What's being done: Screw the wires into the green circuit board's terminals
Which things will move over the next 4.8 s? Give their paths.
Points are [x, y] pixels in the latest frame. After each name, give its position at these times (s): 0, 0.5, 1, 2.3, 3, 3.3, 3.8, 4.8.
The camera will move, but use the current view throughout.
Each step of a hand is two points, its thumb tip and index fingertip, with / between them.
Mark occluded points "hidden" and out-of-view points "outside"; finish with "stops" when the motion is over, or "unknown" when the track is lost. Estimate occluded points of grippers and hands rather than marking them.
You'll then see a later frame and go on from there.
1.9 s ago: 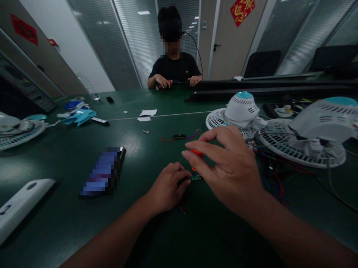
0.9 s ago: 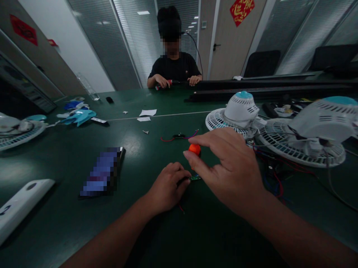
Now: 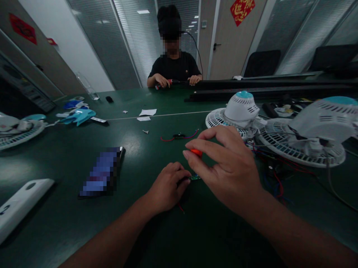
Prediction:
right hand: [193, 150]/[186, 147] [195, 149]/[185, 145] [191, 149]/[186, 146] [192, 149]/[187, 147] [191, 149]/[187, 148] [192, 149]/[187, 148] [197, 151]/[185, 147] [179, 156]/[184, 155]

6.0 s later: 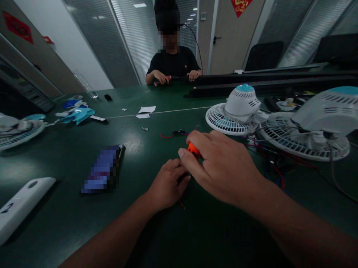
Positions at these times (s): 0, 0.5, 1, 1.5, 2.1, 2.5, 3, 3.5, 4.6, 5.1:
orange and black screwdriver: [194, 150] [198, 149] [199, 148] [196, 150] [199, 149] [199, 150] [198, 150] [201, 149] [202, 148] [199, 149]
right hand: [184, 150]/[189, 149] [188, 145]/[195, 146] [191, 146]/[194, 141] [185, 147]/[192, 147] [192, 145]/[193, 144] [192, 149]/[192, 145] [181, 143]/[193, 151] [194, 146]/[194, 145] [194, 144]/[196, 136] [182, 144]/[195, 149]

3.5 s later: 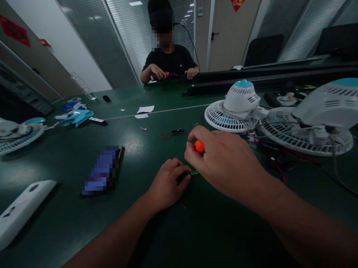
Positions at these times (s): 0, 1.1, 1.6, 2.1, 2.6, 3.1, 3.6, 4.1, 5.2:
right hand: [191, 145]/[192, 144] [192, 143]/[193, 135] [179, 143]/[193, 147] [191, 144]/[191, 142] [193, 145]/[192, 133] [180, 143]/[192, 143] [191, 145]/[189, 137] [180, 147]/[191, 148] [191, 146]/[190, 141]

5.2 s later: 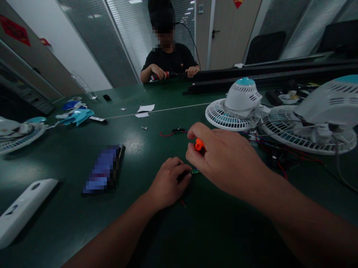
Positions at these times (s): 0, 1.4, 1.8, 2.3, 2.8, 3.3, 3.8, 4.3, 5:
right hand: [192, 144]/[191, 139] [192, 142]/[193, 131] [191, 144]/[193, 139] [178, 142]/[192, 144] [190, 141]/[192, 134] [190, 142]/[193, 132] [192, 143]/[193, 133] [181, 140]/[194, 145] [192, 140]/[196, 132]

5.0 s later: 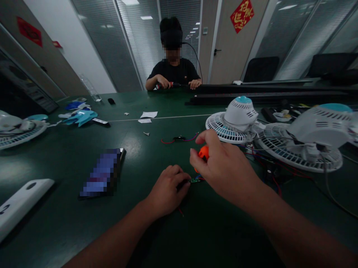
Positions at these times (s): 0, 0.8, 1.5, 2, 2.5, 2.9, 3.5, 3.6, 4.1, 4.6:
orange and black screwdriver: [203, 156] [203, 154] [202, 156] [206, 156] [214, 166] [203, 156] [206, 155] [207, 155] [213, 156] [214, 158]
right hand: [194, 151]/[198, 143] [196, 154]/[199, 142] [195, 155]/[197, 148] [195, 153]/[200, 150] [200, 153]/[207, 161] [191, 144]/[199, 149] [197, 142]/[203, 147] [198, 141]/[204, 147] [202, 140]/[209, 148] [202, 142]/[210, 150]

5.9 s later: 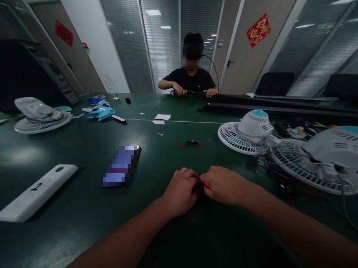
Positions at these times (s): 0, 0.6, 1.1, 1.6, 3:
orange and black screwdriver: [209, 185] [226, 185] [209, 148] hidden [223, 164]
green circuit board with red and blue wires: [200, 185] [199, 188] [204, 182] [205, 182] [202, 166]
left hand: [199, 188]/[203, 188] [199, 189]/[202, 189] [199, 185]/[204, 184] [199, 184]/[204, 183] [198, 170]/[200, 166]
right hand: [209, 186]/[207, 189] [207, 193]/[206, 194] [202, 157]/[200, 151] unknown

